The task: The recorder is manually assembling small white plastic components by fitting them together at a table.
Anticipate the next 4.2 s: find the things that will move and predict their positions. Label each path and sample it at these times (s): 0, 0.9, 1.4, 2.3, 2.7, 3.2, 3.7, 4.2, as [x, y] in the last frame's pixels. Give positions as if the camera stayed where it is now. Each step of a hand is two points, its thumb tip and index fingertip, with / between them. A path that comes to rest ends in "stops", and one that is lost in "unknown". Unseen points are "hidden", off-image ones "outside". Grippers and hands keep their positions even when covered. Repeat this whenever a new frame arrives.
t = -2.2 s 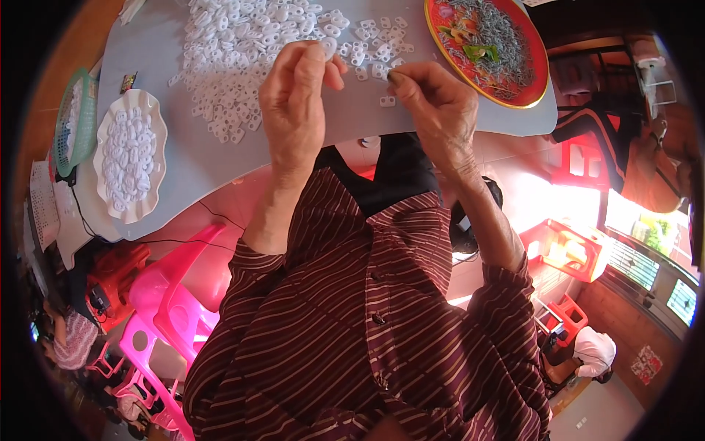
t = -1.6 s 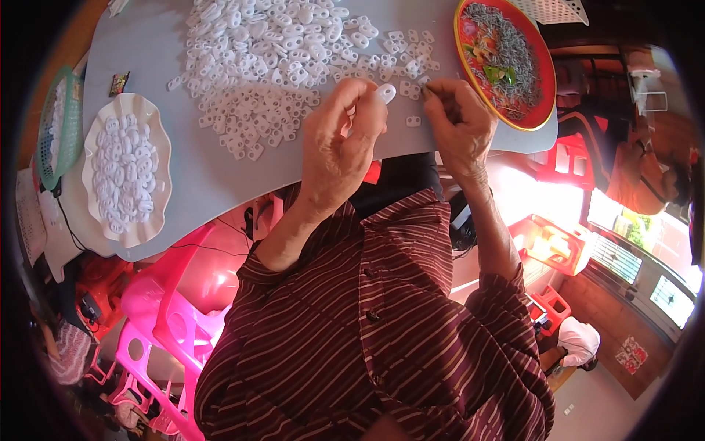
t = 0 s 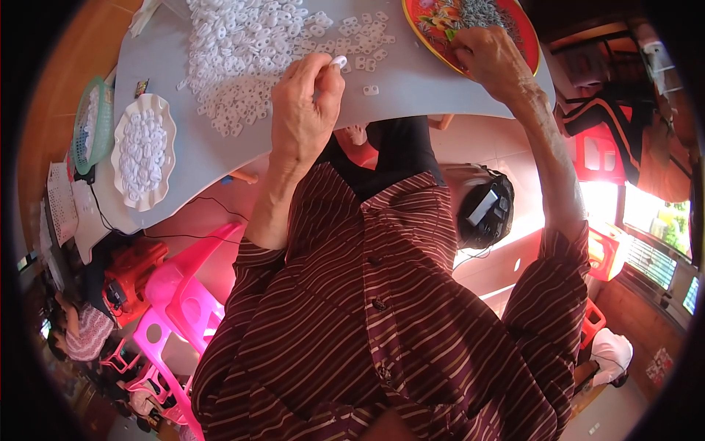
left hand: [334, 68]/[332, 65] [361, 100]/[359, 86] [358, 87]/[360, 73] [360, 80]/[366, 75] [364, 81]/[369, 83] [367, 84]/[369, 87] [372, 88]/[369, 92] [368, 86]/[369, 86]
right hand: [459, 49]/[462, 48] [422, 66]/[417, 52] [383, 78]/[375, 70] [384, 69]/[377, 49] [384, 71]/[381, 48] [384, 72]/[381, 51] [383, 77]/[379, 76] [386, 71]/[380, 71]

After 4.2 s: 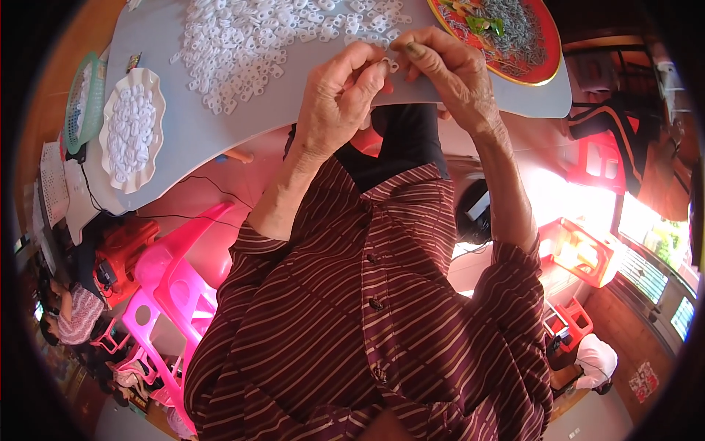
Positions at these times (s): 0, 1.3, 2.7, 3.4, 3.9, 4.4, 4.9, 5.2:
small white plastic plate with holes: [390, 66] hidden hidden [378, 62] [377, 68] [377, 61] [371, 56] [371, 57]
left hand: [384, 66]/[384, 67] [379, 58]/[381, 52] [351, 35]/[359, 49] [372, 69]/[368, 71] [368, 72]/[365, 73] [376, 71]/[364, 68] stops
right hand: [405, 52]/[398, 52] [392, 63]/[400, 52] [379, 57]/[378, 39] [384, 62]/[388, 61] [393, 59]/[382, 75] [394, 47]/[381, 73] [390, 46]/[377, 72] [391, 47]/[375, 71]

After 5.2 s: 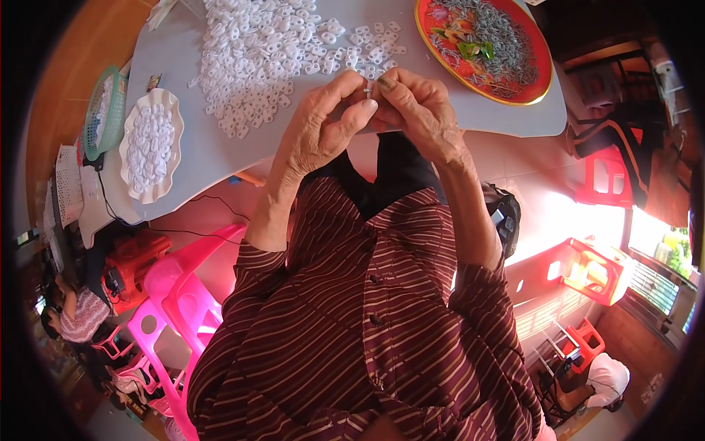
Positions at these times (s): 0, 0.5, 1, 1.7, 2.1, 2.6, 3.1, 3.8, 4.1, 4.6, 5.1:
small white plastic plate with holes: [369, 89] [372, 91] [365, 91] [385, 87] [385, 89] [385, 89] [383, 88] [386, 76] [382, 77] [388, 77] [382, 77]
white oval plastic cover with holes: hidden hidden hidden hidden hidden hidden hidden [354, 73] [368, 82] [361, 76] [372, 59]
left hand: [372, 103]/[360, 98] [371, 101]/[363, 101] [352, 97]/[349, 92] [339, 77]/[340, 66] [339, 79]/[347, 60] [339, 85]/[338, 72] [327, 85]/[332, 68] [346, 85]/[346, 74] [362, 89]/[363, 77] [355, 76]/[353, 66] [359, 62]/[360, 52]
right hand: [387, 79]/[374, 102] [393, 82]/[378, 105] [378, 91]/[373, 98] [391, 88]/[390, 88] [395, 89]/[394, 92] [392, 89]/[393, 92] [389, 89]/[390, 90] [394, 79]/[392, 82] [392, 77]/[386, 79] [394, 77]/[390, 76] [383, 79]/[384, 77]

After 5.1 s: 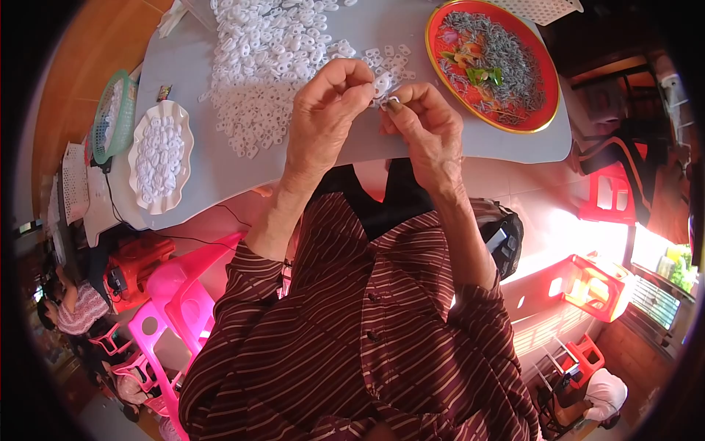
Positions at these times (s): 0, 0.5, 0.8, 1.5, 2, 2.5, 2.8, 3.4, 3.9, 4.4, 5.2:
white oval plastic cover with holes: [381, 85] [384, 86] [388, 90] [387, 96] [385, 98] [380, 105] [375, 112] [381, 118] [382, 119] [384, 105] hidden
left hand: [368, 87]/[370, 77] [373, 86]/[375, 78] [376, 90]/[379, 80] [378, 88]/[374, 91] [376, 93]/[373, 96] [372, 94]/[367, 102] [368, 100]/[367, 109] [371, 106]/[369, 115] [373, 106]/[372, 120] [375, 110]/[375, 112] [343, 103]/[351, 105]
right hand: [391, 105]/[393, 102] [390, 104]/[392, 102] [391, 107]/[394, 102] [384, 112]/[392, 85] [384, 115]/[393, 85] [371, 122]/[382, 87] [363, 129]/[376, 101] [370, 131]/[383, 112] [376, 128]/[384, 113] [387, 112]/[384, 104] [378, 26]/[366, 14]

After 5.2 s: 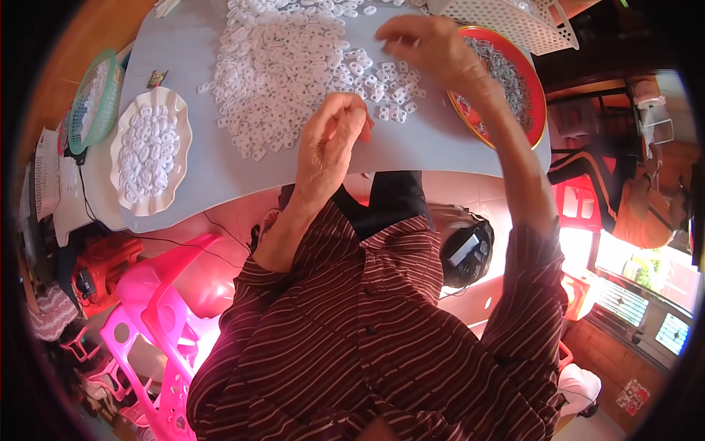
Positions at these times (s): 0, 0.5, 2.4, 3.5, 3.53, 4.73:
small white plastic plate with holes: hidden hidden [376, 106] [388, 118] [387, 118] [394, 123]
left hand: [362, 113]/[366, 115] [370, 115]/[369, 120] [370, 117]/[370, 114] [375, 116]/[382, 111] [375, 116]/[381, 110] [388, 122]/[387, 125]
right hand: [397, 41]/[388, 27] [377, 55]/[368, 43] [389, 108]/[385, 106] [471, 65]/[473, 62] [470, 64]/[474, 62] [404, 113]/[401, 95]

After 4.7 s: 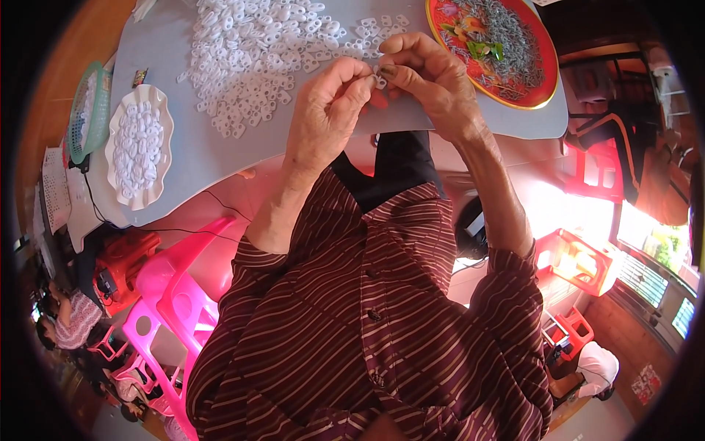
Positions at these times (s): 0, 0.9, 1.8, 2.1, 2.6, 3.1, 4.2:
small white plastic plate with holes: [379, 80] [380, 83] [372, 75] [378, 77] [377, 70] [379, 62] [383, 60]
left hand: [371, 80]/[372, 84] [370, 81]/[373, 81] [369, 79]/[372, 76] [369, 84]/[372, 80] [369, 74]/[372, 75] [310, 49]/[320, 30] [312, 47]/[332, 28]
right hand: [389, 69]/[384, 50] [381, 70]/[381, 71] [376, 62]/[378, 67] [383, 65]/[378, 64] [378, 66]/[380, 65] [389, 69]/[387, 64] [386, 68]/[384, 63]

